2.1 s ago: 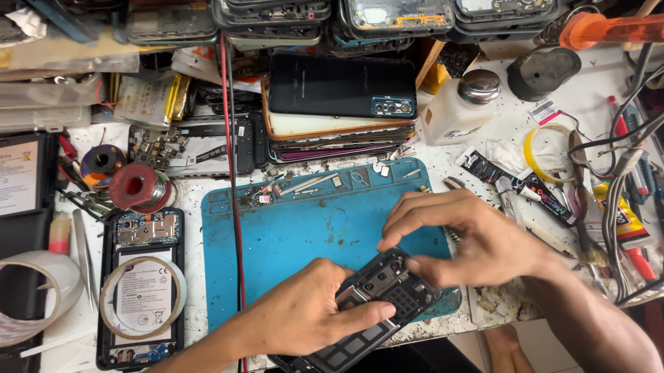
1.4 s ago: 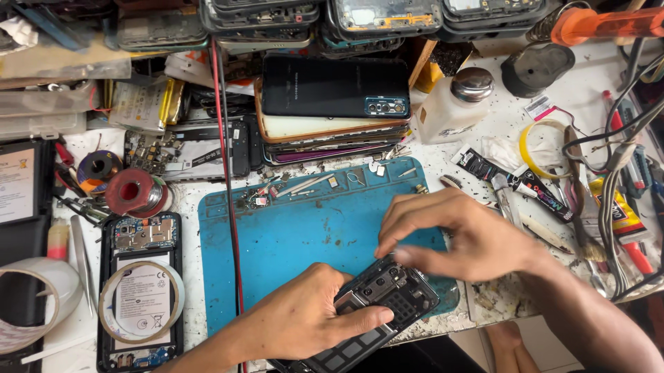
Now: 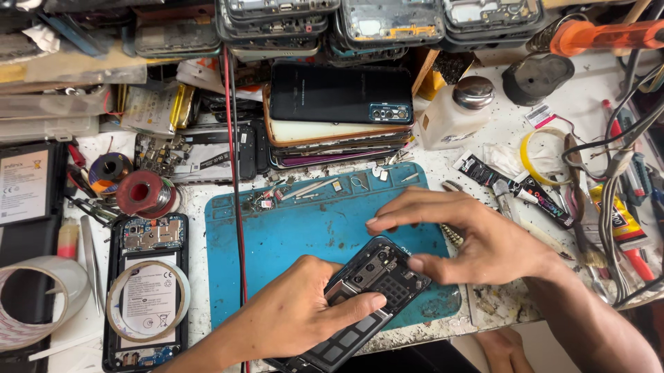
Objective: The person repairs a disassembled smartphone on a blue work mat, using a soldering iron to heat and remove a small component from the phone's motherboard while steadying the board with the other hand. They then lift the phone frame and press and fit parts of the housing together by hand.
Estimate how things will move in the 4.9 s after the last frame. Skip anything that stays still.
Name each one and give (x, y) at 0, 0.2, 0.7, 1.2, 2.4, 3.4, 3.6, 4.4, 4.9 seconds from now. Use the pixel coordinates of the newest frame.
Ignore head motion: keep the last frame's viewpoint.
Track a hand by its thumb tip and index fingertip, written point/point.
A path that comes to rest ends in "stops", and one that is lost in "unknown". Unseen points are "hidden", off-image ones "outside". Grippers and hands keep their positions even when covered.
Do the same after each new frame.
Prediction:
black phone frame with exposed internals: (351, 309) (353, 315) (355, 323) (355, 319) (354, 326) (348, 306) (348, 314) (353, 329) (351, 326)
left hand: (377, 304)/(349, 314) (381, 310)/(357, 312) (384, 322)/(349, 324) (383, 316)/(359, 315) (379, 325)/(366, 315) (371, 298)/(365, 304) (374, 309)/(359, 318) (377, 323)/(358, 334) (375, 320)/(359, 338)
right hand: (416, 269)/(376, 231) (405, 267)/(378, 243) (398, 259)/(380, 245) (425, 284)/(382, 252) (407, 278)/(380, 259) (421, 270)/(373, 227) (387, 257)/(355, 216) (391, 271)/(377, 251) (391, 266)/(374, 245)

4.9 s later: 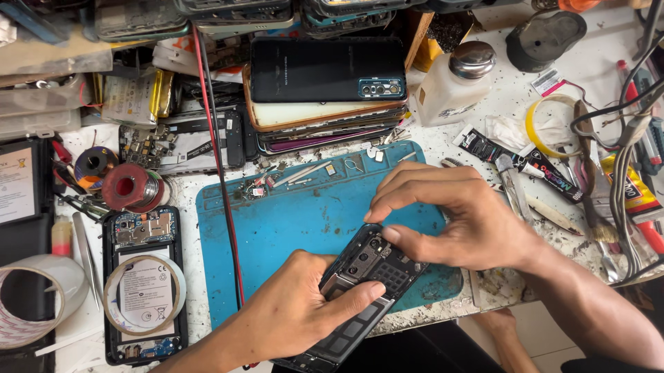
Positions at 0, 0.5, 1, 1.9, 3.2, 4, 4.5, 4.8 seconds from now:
black phone frame with exposed internals: (352, 298) (355, 298) (338, 283) (337, 265) (308, 232) (338, 266) (334, 284) (327, 279)
left hand: (377, 292)/(361, 310) (379, 298)/(357, 310) (366, 277)/(353, 292) (362, 254)/(349, 262) (323, 214)/(345, 208) (343, 245)/(351, 238) (342, 265)/(352, 256) (336, 256)/(344, 248)
right hand: (391, 237)/(372, 215) (388, 240)/(366, 212) (382, 239)/(359, 182) (378, 203)/(383, 193) (365, 168)/(364, 160) (378, 197)/(366, 178) (375, 235)/(366, 210) (370, 257)/(363, 209)

